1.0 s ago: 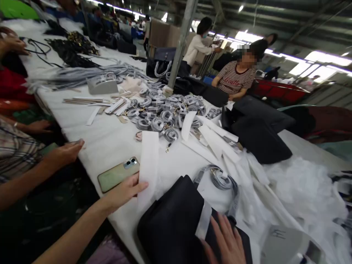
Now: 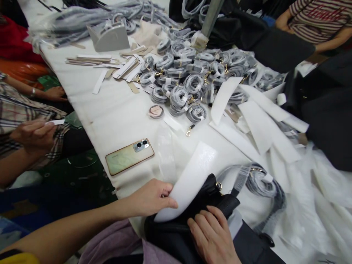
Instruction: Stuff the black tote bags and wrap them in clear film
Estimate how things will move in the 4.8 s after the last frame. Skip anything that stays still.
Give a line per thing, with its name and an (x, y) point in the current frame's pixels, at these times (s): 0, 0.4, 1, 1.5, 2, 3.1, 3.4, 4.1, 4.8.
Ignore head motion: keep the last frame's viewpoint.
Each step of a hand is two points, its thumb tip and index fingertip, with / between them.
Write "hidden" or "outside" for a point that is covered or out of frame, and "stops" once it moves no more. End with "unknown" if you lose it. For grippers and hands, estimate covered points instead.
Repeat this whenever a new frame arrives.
black tote bag: (212, 235) (214, 239) (211, 236) (205, 230) (212, 246) (194, 239) (195, 247) outside outside
white foam strip: (188, 182) (193, 193) (199, 191) (179, 202) (186, 194) hidden hidden hidden hidden
left hand: (177, 205)/(172, 205) (180, 210)/(168, 210) (171, 208)/(168, 213) (167, 220)/(171, 213) (170, 219)/(175, 211) (183, 238)/(194, 226) outside outside outside
right hand: (195, 222)/(187, 222) (195, 223)/(187, 221) (181, 230)/(193, 208) (179, 213)/(186, 194) (181, 194)/(184, 185) outside/(225, 250) outside outside outside

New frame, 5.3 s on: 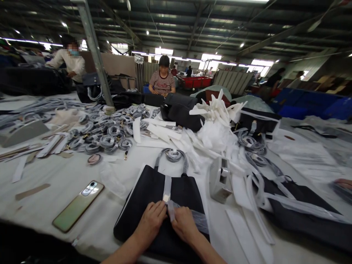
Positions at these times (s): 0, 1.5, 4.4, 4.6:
black tote bag: (161, 213) (166, 201) (163, 215) (163, 215)
clear film strip: (186, 216) (167, 199) (188, 197) (181, 208)
left hand: (163, 214)/(169, 209) (137, 177)/(142, 174) unknown
right hand: (172, 211)/(172, 218) (168, 202)/(167, 209) (184, 194)/(181, 213) (172, 198)/(171, 216)

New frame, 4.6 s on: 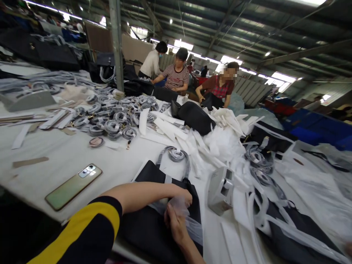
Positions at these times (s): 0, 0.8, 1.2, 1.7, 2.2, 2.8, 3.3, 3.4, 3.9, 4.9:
clear film strip: (177, 210) (165, 208) (165, 206) stops
left hand: (195, 207)/(191, 204) (160, 193)/(151, 188) (146, 185)/(134, 195) (146, 195)/(142, 202) (128, 183)/(127, 189) (141, 187)/(140, 186) (150, 182)/(145, 184) (151, 186)/(147, 186) (147, 188)/(146, 189) (137, 192)/(133, 178)
right hand: (171, 201)/(167, 218) (159, 210)/(160, 215) (159, 209)/(160, 215) (160, 207)/(160, 211) (158, 204)/(156, 200) (158, 205)/(155, 199) (159, 205)/(156, 200) (159, 206)/(156, 200) (159, 207)/(156, 199) (158, 198)/(157, 199)

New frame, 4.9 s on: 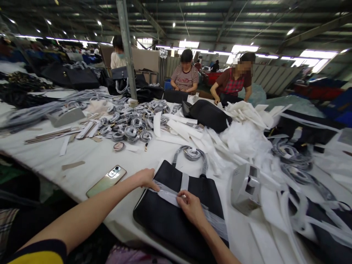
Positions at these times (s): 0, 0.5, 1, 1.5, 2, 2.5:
left hand: (159, 191)/(154, 179) (156, 188)/(152, 178) (150, 178)/(148, 180) (174, 198)/(175, 189) (176, 195)/(173, 194) (175, 192)/(176, 192)
right hand: (179, 198)/(178, 199) (163, 179)/(164, 169) (177, 169)/(176, 164) (198, 208)/(202, 212) (200, 203)/(197, 199) (206, 201)/(204, 207)

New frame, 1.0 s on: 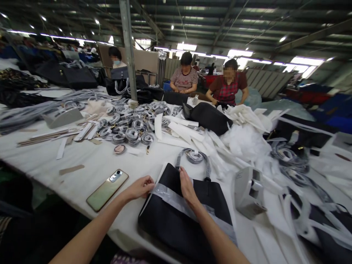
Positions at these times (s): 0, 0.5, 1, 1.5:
clear film strip: (187, 208) (191, 213) (191, 212) (192, 215)
left hand: (155, 183)/(152, 185) (180, 203)/(180, 194) (182, 201)/(179, 200) (181, 197)/(182, 197)
right hand: (182, 173)/(180, 167) (205, 215)/(209, 218) (206, 209)/(203, 204) (213, 207)/(210, 212)

